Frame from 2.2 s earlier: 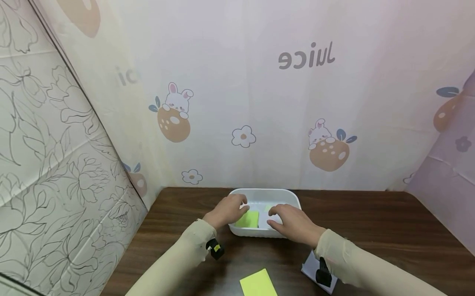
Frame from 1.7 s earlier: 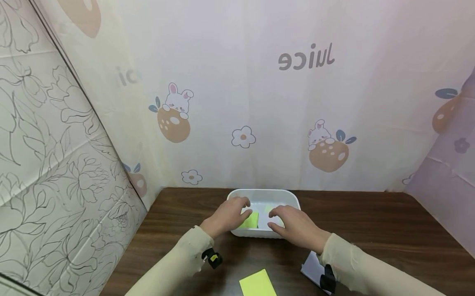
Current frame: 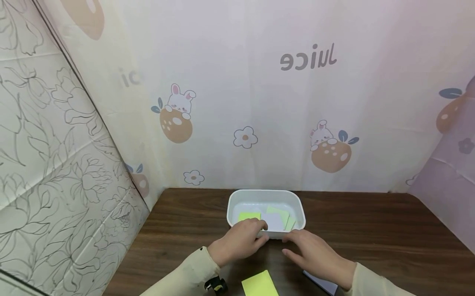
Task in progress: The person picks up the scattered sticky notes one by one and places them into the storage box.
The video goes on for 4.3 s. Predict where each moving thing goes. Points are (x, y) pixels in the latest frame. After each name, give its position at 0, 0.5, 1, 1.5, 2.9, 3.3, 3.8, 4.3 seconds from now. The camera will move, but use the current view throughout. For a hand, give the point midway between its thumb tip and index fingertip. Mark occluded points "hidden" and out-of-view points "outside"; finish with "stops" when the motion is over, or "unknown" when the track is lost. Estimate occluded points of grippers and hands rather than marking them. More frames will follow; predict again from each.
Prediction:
blue sticky note pad: (321, 280) (321, 280) (321, 280) (321, 280) (321, 280) (321, 280) (319, 271) (318, 267)
left hand: (275, 235) (281, 240) (284, 247) (288, 254) (298, 263) stops
right hand: (289, 249) (295, 249) (303, 252) (312, 254) (324, 264) (324, 267) (324, 260) (322, 256)

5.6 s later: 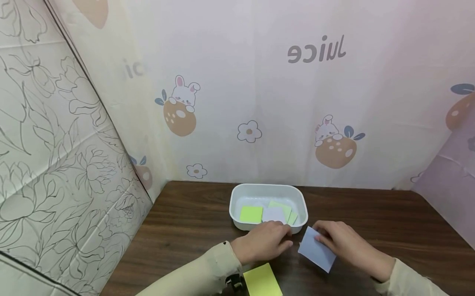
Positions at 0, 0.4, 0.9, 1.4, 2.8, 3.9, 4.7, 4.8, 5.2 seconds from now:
blue sticky note pad: (318, 249) (316, 248) (314, 245) (311, 238) (295, 221) (286, 211) (284, 209) stops
left hand: (299, 241) (297, 237) (293, 232) (288, 228) (276, 217) (269, 211) stops
right hand: (320, 238) (319, 236) (316, 233) (313, 228) (301, 210) (293, 201) (290, 199) stops

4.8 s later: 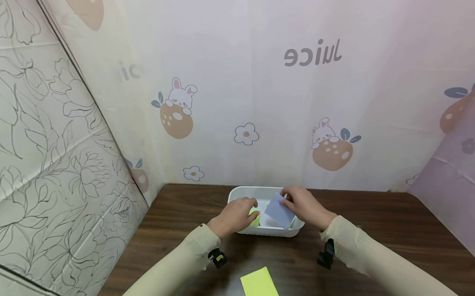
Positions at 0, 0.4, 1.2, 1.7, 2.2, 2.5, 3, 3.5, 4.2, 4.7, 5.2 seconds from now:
right hand: (287, 201) (287, 200) (284, 204) (283, 206) (282, 210) (282, 209) (280, 208) (277, 207) (279, 207) (278, 207) (275, 211)

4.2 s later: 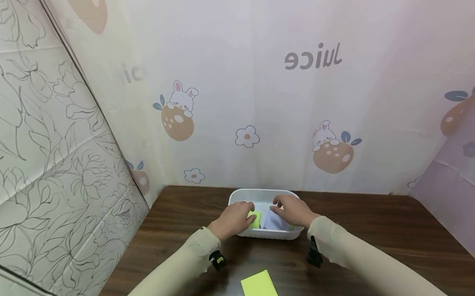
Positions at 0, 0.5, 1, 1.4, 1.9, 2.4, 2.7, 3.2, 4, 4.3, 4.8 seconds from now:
left hand: (262, 216) (263, 216) (264, 216) (265, 216) (264, 219) (267, 226) (268, 232) (272, 247) (273, 281) (274, 284) (275, 288)
right hand: (280, 209) (279, 210) (276, 213) (273, 219) (277, 226) (282, 233) (281, 240) (283, 253) (283, 268) (282, 270) (282, 272)

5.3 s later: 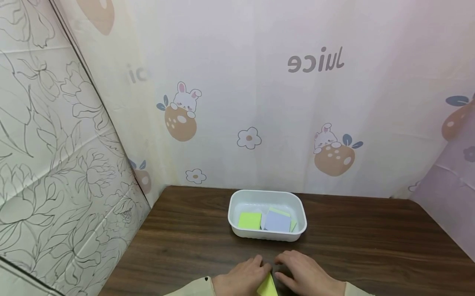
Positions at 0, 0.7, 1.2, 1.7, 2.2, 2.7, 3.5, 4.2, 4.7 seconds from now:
yellow sticky note pad: (264, 287) (264, 286) (262, 285) (261, 279) (259, 269) (258, 260) (257, 240) (255, 227) (254, 220)
left hand: (277, 290) (279, 289) (272, 280) (272, 266) (270, 255) (266, 244) (261, 226) (257, 214) (255, 208)
right hand: (281, 274) (280, 274) (281, 272) (281, 269) (282, 264) (284, 257) (282, 248) (284, 237) (282, 232)

